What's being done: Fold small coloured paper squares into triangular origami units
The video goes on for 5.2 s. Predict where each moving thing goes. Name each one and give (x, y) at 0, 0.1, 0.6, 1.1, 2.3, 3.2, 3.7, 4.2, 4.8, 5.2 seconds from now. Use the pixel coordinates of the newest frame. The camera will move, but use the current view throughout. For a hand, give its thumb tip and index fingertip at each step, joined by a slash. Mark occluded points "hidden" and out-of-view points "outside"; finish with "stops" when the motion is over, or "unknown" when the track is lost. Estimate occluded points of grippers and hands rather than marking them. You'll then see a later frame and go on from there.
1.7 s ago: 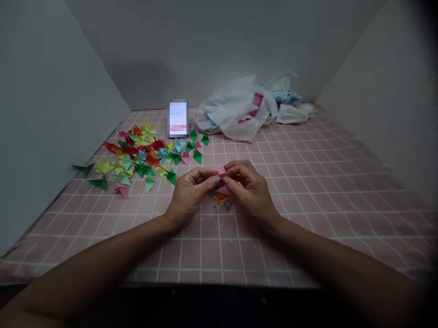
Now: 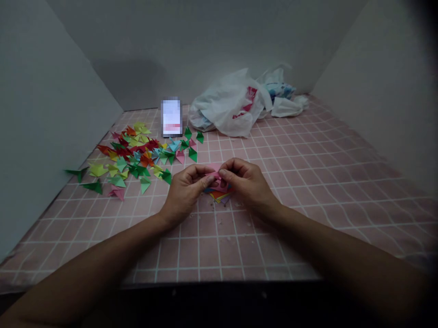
left hand: (221, 176)/(214, 171) (220, 177)/(213, 169) (217, 178)/(213, 176) (214, 172)/(207, 175) (213, 175)/(210, 180) (216, 175)/(209, 178) (217, 178)/(212, 176) (220, 179)/(215, 172) (217, 178)/(210, 176) (216, 176)/(209, 179)
right hand: (217, 171)/(222, 176) (217, 171)/(222, 176) (216, 172)/(221, 177) (213, 177)/(218, 175) (214, 181)/(218, 183) (214, 180)/(216, 181) (217, 176)/(222, 179) stops

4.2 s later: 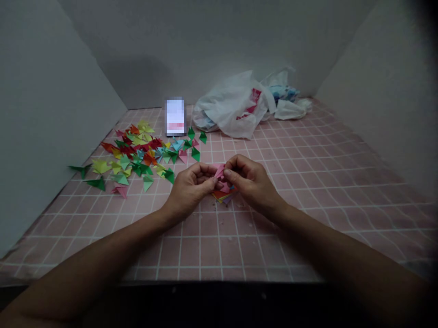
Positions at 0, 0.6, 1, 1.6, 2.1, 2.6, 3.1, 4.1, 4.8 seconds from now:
left hand: (224, 179)/(218, 172) (220, 178)/(214, 176) (219, 176)/(212, 179) (222, 178)/(216, 178) (217, 170)/(211, 172) (219, 174)/(212, 176) stops
right hand: (223, 172)/(227, 175) (219, 175)/(225, 177) (220, 174)/(225, 178) (222, 173)/(225, 178) (220, 174)/(222, 175) (215, 177)/(223, 181) (214, 177)/(224, 177) (216, 180)/(225, 170) (217, 181)/(226, 173)

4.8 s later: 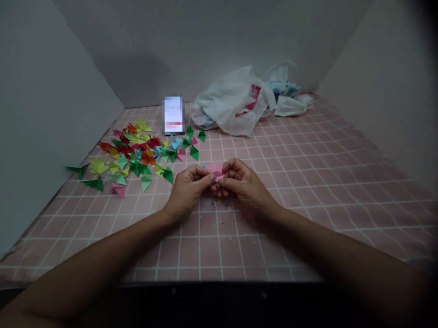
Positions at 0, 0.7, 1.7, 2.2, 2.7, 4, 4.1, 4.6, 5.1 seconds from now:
left hand: (221, 175)/(211, 177) (224, 178)/(216, 178) (216, 171)/(209, 173) (218, 172)/(210, 174) (220, 176)/(213, 175) (215, 172)/(213, 168) (213, 172)/(211, 165) (211, 171)/(209, 173) (216, 175)/(212, 170)
right hand: (216, 181)/(225, 172) (220, 174)/(224, 179) (213, 178)/(218, 171) (213, 178)/(218, 172) (214, 178)/(219, 174) (215, 173)/(221, 174) (216, 171)/(222, 173) (216, 174)/(223, 176) (218, 170)/(222, 173)

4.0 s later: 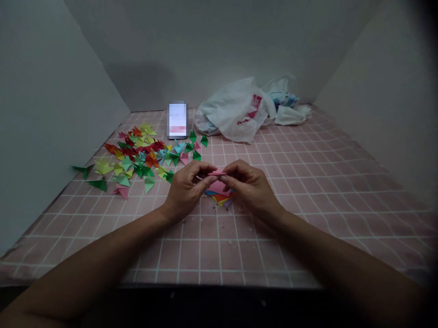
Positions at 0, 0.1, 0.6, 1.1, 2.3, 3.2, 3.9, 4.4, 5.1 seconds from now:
small folded pink origami paper: (218, 173) (218, 173) (220, 176) (218, 173) (220, 185) (217, 183) (217, 182) (220, 185) (219, 188)
left hand: (217, 177)/(216, 173) (216, 176)/(213, 170) (213, 175)/(212, 177) (218, 179)/(214, 174) (222, 180)/(219, 184) (220, 175)/(216, 178) (220, 177)/(217, 180) (222, 181)/(218, 185) (221, 182)/(218, 185)

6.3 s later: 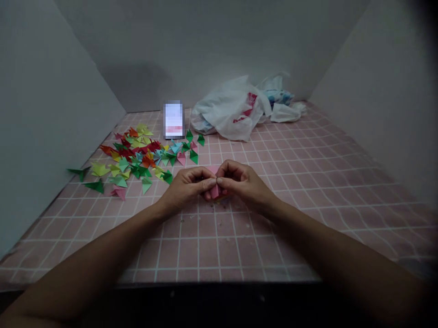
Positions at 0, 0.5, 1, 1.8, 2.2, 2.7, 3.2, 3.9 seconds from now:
small folded pink origami paper: (214, 189) (212, 184) (208, 183) (208, 185) (211, 184) stops
left hand: (220, 182)/(217, 186) (216, 175)/(212, 179) (209, 172)/(205, 178) (210, 171)/(203, 185) (219, 178)/(210, 183) (216, 173)/(211, 182) (222, 180)/(215, 185) (217, 178)/(210, 186)
right hand: (214, 182)/(222, 181) (210, 185)/(217, 188) (209, 181)/(212, 192) (210, 188)/(216, 193) (211, 185)/(217, 191) (212, 181)/(217, 188) (214, 176)/(219, 182) (214, 174)/(220, 185)

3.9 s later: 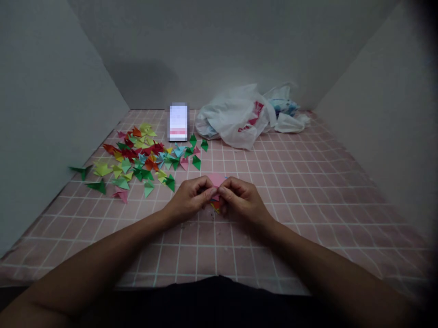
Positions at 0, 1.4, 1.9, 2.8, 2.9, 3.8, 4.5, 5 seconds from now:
small folded pink origami paper: (216, 194) (219, 195) (220, 199) (214, 203) (212, 205) (192, 169) (210, 177) (217, 167)
left hand: (220, 191)/(212, 197) (222, 193)/(215, 205) (221, 196)/(217, 205) (218, 191)/(210, 203) (216, 189)/(208, 204) (193, 159)/(189, 167) (216, 164)/(206, 175) (219, 159)/(213, 167)
right hand: (217, 187)/(222, 197) (221, 190)/(228, 205) (220, 188)/(226, 205) (213, 201)/(217, 214) (212, 203)/(217, 215) (337, 132)/(331, 144) unknown

